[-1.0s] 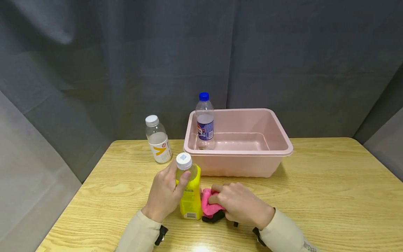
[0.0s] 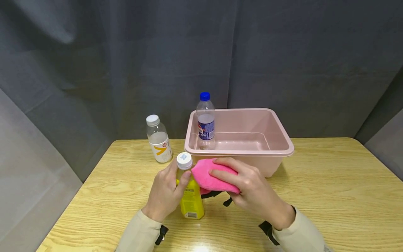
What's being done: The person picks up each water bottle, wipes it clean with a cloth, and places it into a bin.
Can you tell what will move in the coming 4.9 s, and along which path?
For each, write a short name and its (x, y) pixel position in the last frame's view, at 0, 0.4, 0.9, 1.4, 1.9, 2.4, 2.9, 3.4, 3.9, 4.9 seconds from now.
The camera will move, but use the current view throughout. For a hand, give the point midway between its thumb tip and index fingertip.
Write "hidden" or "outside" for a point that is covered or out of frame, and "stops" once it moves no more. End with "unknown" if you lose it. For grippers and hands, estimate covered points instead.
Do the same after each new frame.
pink cloth with black trim: (214, 176) (214, 179) (213, 206) (214, 202) (214, 174) (213, 176) (211, 197) (212, 207) (214, 177) (214, 186)
right hand: (224, 176) (223, 181) (225, 205) (224, 199) (225, 173) (222, 177) (221, 198) (223, 204) (223, 176) (221, 188)

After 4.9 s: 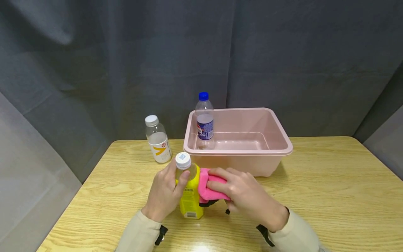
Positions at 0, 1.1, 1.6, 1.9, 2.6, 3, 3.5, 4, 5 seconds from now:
pink cloth with black trim: (213, 185) (214, 185) (217, 173) (219, 170) (221, 163) (217, 170) (215, 203) (215, 203) (219, 167)
right hand: (221, 188) (223, 182) (226, 171) (229, 168) (230, 163) (227, 174) (229, 204) (230, 205) (229, 167)

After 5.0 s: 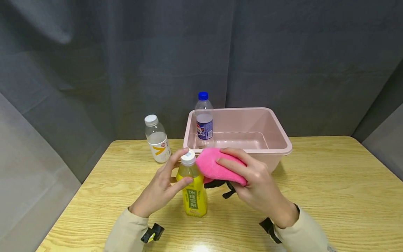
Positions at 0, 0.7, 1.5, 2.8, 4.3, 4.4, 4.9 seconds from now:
pink cloth with black trim: (219, 167) (214, 192) (214, 204) (215, 172) (217, 183) (217, 173) (215, 172)
right hand: (229, 166) (226, 194) (224, 201) (225, 173) (225, 180) (226, 174) (224, 172)

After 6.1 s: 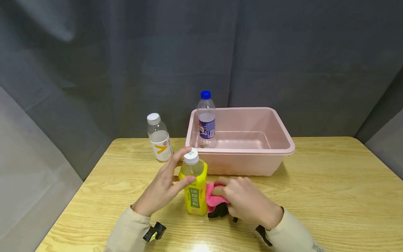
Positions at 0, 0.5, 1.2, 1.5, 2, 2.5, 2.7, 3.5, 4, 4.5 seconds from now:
pink cloth with black trim: (217, 199) (219, 169) (218, 179) (216, 202) (218, 190) (221, 178) (222, 178) (228, 158) (217, 167) (213, 189)
right hand: (227, 195) (227, 171) (227, 181) (229, 202) (228, 187) (231, 176) (232, 175) (238, 159) (227, 172) (228, 195)

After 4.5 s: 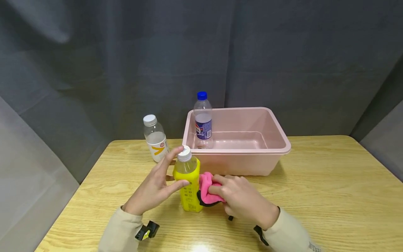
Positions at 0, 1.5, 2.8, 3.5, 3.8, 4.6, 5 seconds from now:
pink cloth with black trim: (210, 189) (216, 166) (211, 200) (214, 168) (212, 172) (211, 199) (212, 196)
right hand: (225, 195) (224, 167) (222, 197) (220, 169) (219, 173) (221, 198) (221, 192)

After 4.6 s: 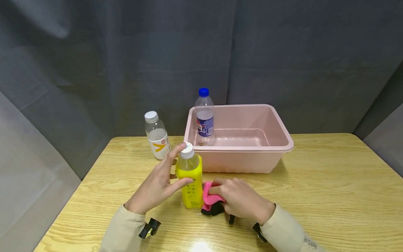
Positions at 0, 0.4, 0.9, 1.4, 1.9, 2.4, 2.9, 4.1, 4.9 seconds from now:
pink cloth with black trim: (212, 197) (213, 194) (216, 165) (212, 186) (214, 194) (221, 164) (220, 164) (216, 181) (215, 175)
right hand: (223, 195) (222, 190) (222, 167) (221, 187) (224, 190) (230, 163) (227, 165) (222, 178) (220, 175)

